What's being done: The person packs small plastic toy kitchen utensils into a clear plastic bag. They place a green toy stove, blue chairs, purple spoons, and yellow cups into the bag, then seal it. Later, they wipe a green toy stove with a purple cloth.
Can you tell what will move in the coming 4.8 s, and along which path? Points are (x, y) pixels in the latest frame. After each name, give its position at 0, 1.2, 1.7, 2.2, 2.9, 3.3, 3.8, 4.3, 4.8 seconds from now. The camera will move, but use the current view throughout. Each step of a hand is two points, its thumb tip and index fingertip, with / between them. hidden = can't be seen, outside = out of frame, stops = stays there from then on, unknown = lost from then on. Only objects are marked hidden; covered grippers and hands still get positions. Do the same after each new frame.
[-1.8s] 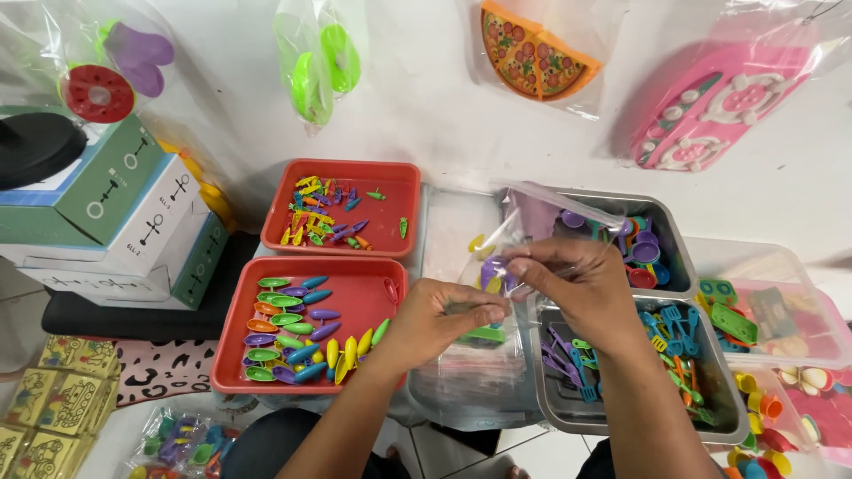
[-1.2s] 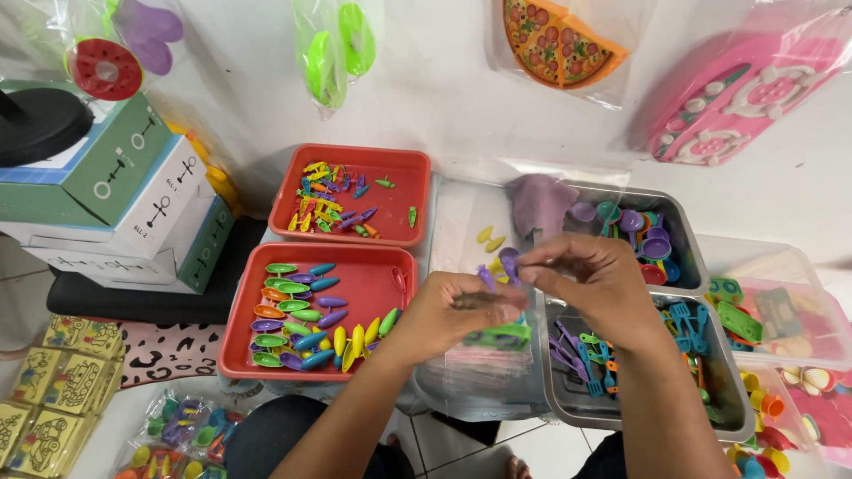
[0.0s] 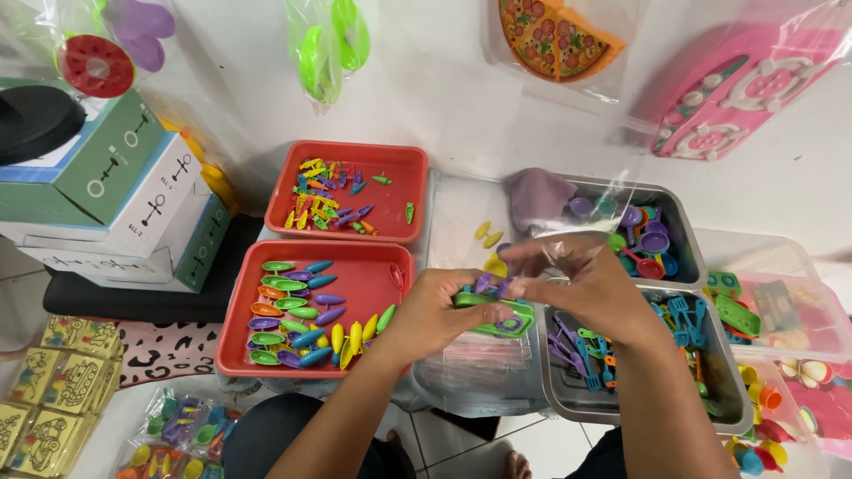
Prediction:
clear plastic bag: (552, 220) (512, 246) (506, 253) (464, 281) (455, 287) (445, 285) (452, 284) (469, 306) (493, 314)
green toy stove: (494, 314) (504, 292) (498, 287) (462, 333) (451, 335) (443, 336) (442, 343) (468, 341) (485, 350)
pair of small purple toy pieces: (491, 286) (497, 287) (494, 287) (461, 337) (451, 338) (442, 339) (444, 344) hidden hidden
pair of yellow toy corn pieces: (487, 236) (487, 236) (487, 236) (487, 236) hidden hidden hidden (613, 262) (543, 292)
left hand: (503, 317)/(506, 298) (505, 320)/(503, 292) (498, 293)/(500, 281) (461, 256)/(472, 241) (469, 263)/(468, 239) (466, 257)/(472, 251) (469, 258)/(475, 254) (501, 302)/(501, 288) (518, 339)/(514, 311)
right hand: (517, 291)/(509, 262) (528, 290)/(525, 254) (525, 252)/(520, 237) (487, 310)/(466, 295) (498, 226)/(496, 217) (484, 230)/(484, 234) (513, 241)/(506, 221) (641, 272)/(634, 248) (569, 296)/(555, 279)

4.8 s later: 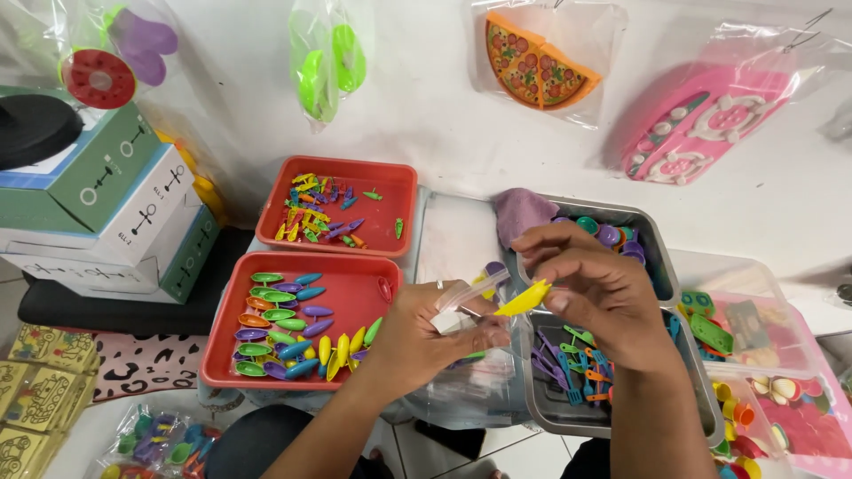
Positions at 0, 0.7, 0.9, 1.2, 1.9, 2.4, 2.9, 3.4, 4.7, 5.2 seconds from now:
clear plastic bag: (479, 319) (482, 319) (479, 316) (480, 319) (484, 316) (489, 317) (476, 309) (538, 258) (594, 263) (592, 248)
green toy stove: (471, 354) (471, 355) (467, 353) (463, 352) (467, 350) (472, 352) (460, 351) (485, 328) (470, 289) (465, 285)
pair of yellow toy corn pieces: (524, 299) (497, 298) (495, 293) (509, 302) (517, 305) (518, 307) (467, 337) (480, 307) (486, 270) (479, 255)
left hand: (501, 343)/(498, 317) (502, 346)/(502, 316) (499, 344)/(501, 305) (497, 337)/(497, 306) (496, 328)/(500, 311) (494, 323)/(499, 304) (481, 299)/(488, 296) (477, 338)/(489, 304) (475, 301)/(471, 277) (466, 292)/(466, 273)
right hand: (548, 303)/(535, 287) (522, 305)/(508, 289) (520, 304)/(506, 292) (537, 319)/(523, 300) (537, 331)/(528, 307) (535, 321)/(526, 309) (499, 322)/(494, 254) (573, 243)/(634, 168) (506, 264)/(493, 264) (487, 304)/(482, 271)

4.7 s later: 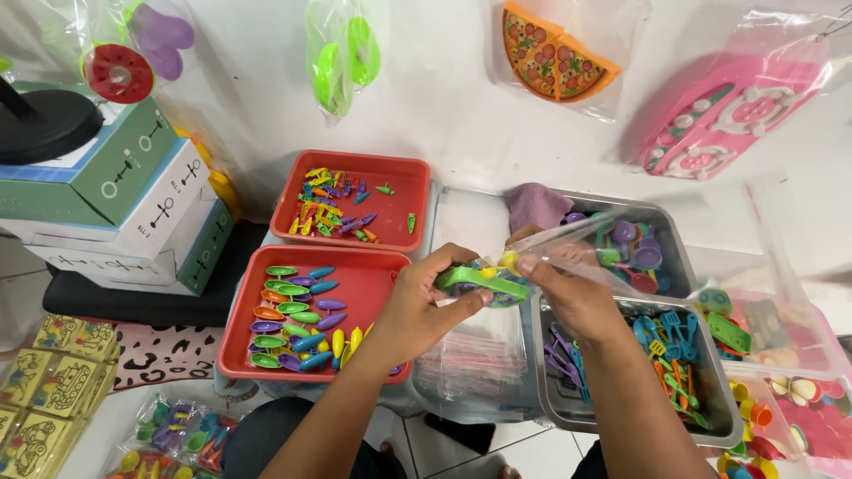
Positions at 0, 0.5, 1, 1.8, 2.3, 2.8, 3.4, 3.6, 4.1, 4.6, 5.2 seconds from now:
clear plastic bag: (612, 259) (611, 244) (600, 259) (597, 217) (583, 204) (557, 183) (541, 178) (526, 177) (533, 182) (482, 261) (469, 299)
green toy stove: (483, 285) (477, 281) (482, 281) (479, 274) (486, 279) (493, 281) (492, 275) (488, 270) (488, 274) (464, 338) (462, 339)
pair of small purple toy pieces: hidden (464, 285) (477, 287) (463, 280) (468, 277) (476, 282) (477, 275) (474, 268) (470, 274) (448, 340) (446, 341)
pair of yellow toy corn pieces: (501, 266) (493, 250) (507, 258) (513, 265) (513, 272) (513, 285) (511, 277) (507, 270) (501, 284) (478, 342) (471, 345)
left hand: (488, 297)/(484, 273) (479, 288)/(479, 268) (483, 289)/(486, 261) (488, 287)/(476, 261) (487, 282)/(479, 264) (498, 307)/(483, 271) (493, 306)/(485, 268) (491, 296)/(485, 265) (490, 305)/(483, 258) (456, 256)/(458, 224) (465, 259)/(468, 246)
right hand: (520, 260)/(507, 260) (500, 300)/(495, 266) (529, 258)/(520, 251) (532, 255)/(515, 242) (530, 253)/(524, 245) (536, 250)/(528, 235) (521, 260)/(522, 234) (518, 261)/(517, 229) (533, 242)/(523, 229) (492, 309)/(481, 306) (515, 287)/(521, 286)

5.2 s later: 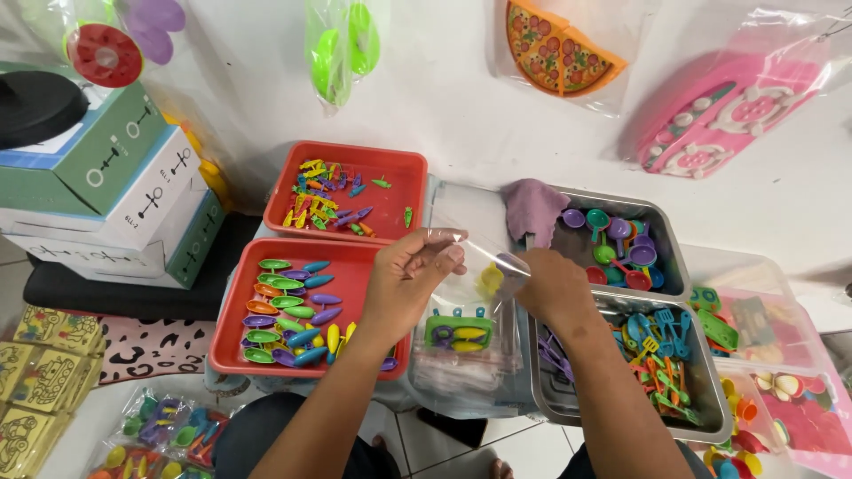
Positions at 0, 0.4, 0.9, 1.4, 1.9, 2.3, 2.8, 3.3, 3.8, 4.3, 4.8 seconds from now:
clear plastic bag: (466, 293) (466, 293) (467, 285) (488, 290) (487, 291) (493, 295) (499, 266) (521, 265) (552, 254) (545, 264) (560, 232)
green toy stove: (458, 333) (454, 338) (460, 336) (470, 341) (473, 339) (477, 341) (477, 320) (492, 329) (516, 342) (509, 348) (524, 330)
pair of small purple toy pieces: (442, 335) (437, 341) hidden hidden hidden hidden hidden (470, 335) (489, 343) stops
pair of yellow toy corn pieces: (467, 339) (465, 344) (458, 344) (468, 348) (469, 345) (472, 350) (486, 324) (498, 340) (520, 350) (516, 358) (537, 345)
yellow toy cup: (491, 278) (492, 277) (611, 200) (550, 238) (541, 260) (521, 276) (490, 253) (505, 258) (535, 248) (520, 266) (527, 253)
left hand: (462, 252)/(465, 239) (477, 264)/(481, 251) (491, 271)/(480, 271) (512, 283)/(491, 273) (521, 288)/(496, 272) (531, 308)/(529, 276) (510, 271)/(502, 226) (517, 294)/(528, 299) (526, 326)/(540, 308) (527, 310)/(541, 302) (524, 349)/(543, 303)
right hand: (509, 281)/(515, 280) (484, 277)/(498, 264) (635, 199)/(622, 176) (575, 262)/(587, 233) (569, 279)/(577, 251) (543, 297)/(544, 270) (498, 285)/(496, 259) (538, 254)/(541, 216) (582, 221)/(586, 219) (579, 215)/(569, 207) (565, 222)/(560, 216)

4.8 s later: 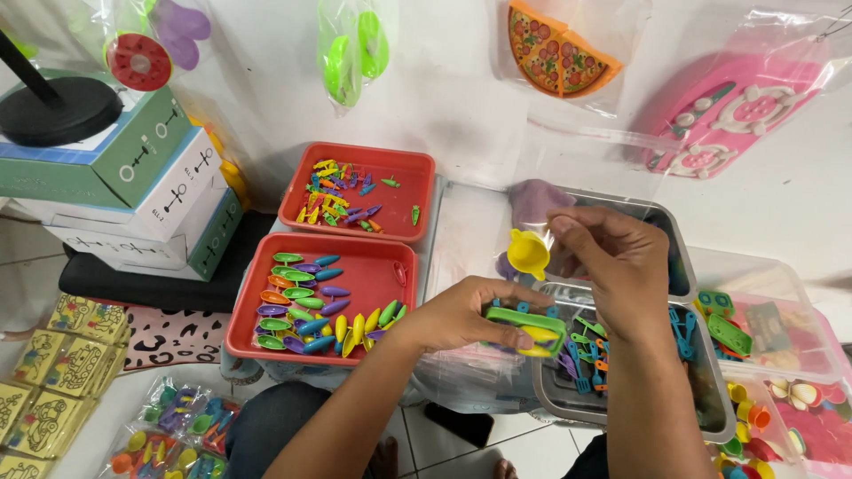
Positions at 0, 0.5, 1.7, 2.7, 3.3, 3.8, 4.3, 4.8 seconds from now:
clear plastic bag: (559, 233) (544, 218) (493, 187) (502, 206) (504, 202) (485, 204) (505, 220) (557, 264)
green toy stove: (524, 327) (516, 319) (489, 284) (455, 285) (468, 289) (450, 279) (458, 285) (494, 311)
pair of yellow toy corn pieces: (537, 342) (532, 332) (502, 293) (458, 295) (473, 300) (457, 289) (459, 299) hidden
yellow toy cup: (527, 253) (525, 293) (468, 259) (441, 266) (452, 268) (437, 262) (444, 272) (482, 302)
purple toy ladle: (507, 265) (507, 265) hidden (493, 271) (491, 273) (490, 275) (592, 212) (637, 225)
left hand: (524, 345)/(544, 302) (520, 326)/(533, 295) (490, 292)/(494, 264) (465, 282)/(468, 261) (479, 285)/(481, 264) (462, 276)/(463, 253) (461, 293)/(469, 270) (497, 324)/(506, 297)
right hand: (564, 223)/(559, 218) (522, 272)/(515, 249) (526, 250)/(518, 234) (513, 285)/(527, 286) (520, 280)/(522, 286) (513, 283)/(510, 275) (643, 203)/(667, 170) (690, 238)/(739, 238)

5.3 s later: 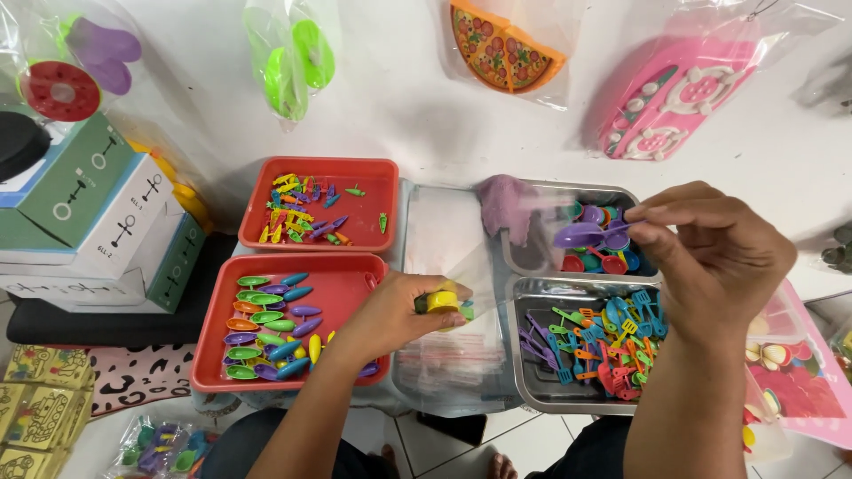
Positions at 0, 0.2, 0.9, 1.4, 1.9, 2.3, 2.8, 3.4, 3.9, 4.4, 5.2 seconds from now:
clear plastic bag: (513, 255) (512, 259) (510, 256) (471, 273) (449, 274) (450, 282) (447, 280) (454, 264) (471, 244) (459, 218) (460, 194)
green toy stove: (455, 310) (455, 309) (453, 307) (458, 305) (434, 308) (442, 312) (439, 312) (437, 310) (453, 309) (450, 308) (448, 299)
pair of yellow toy corn pieces: hidden hidden hidden (452, 316) hidden hidden hidden hidden (463, 312) (467, 307) (463, 297)
yellow toy cup: (442, 302) (442, 303) (440, 300) (432, 305) (424, 311) (429, 315) (429, 315) (426, 310) (437, 281) (430, 269) (426, 264)
purple toy ladle: (583, 236) (603, 229) (600, 244) (508, 298) (517, 252) (495, 251) (473, 272) (454, 291) (468, 290) (464, 270) (458, 262)
left hand: (457, 323)/(467, 296) (458, 323)/(466, 296) (455, 322)/(465, 294) (457, 303)/(461, 285) (440, 276)/(445, 259) (454, 290)/(457, 271) (451, 282)/(455, 264) (443, 267)/(444, 252) (453, 298)/(456, 270) (449, 283)/(445, 255) (445, 279)/(440, 255)
right hand: (630, 234)/(662, 223) (659, 229)/(697, 219) (655, 219)/(683, 161) (520, 259)/(513, 241) (572, 234)/(619, 179) (529, 250)/(568, 223) (479, 266)/(480, 247) (486, 253)/(487, 236) (514, 231)/(512, 177) (465, 269)/(458, 243) (469, 265)/(467, 235)

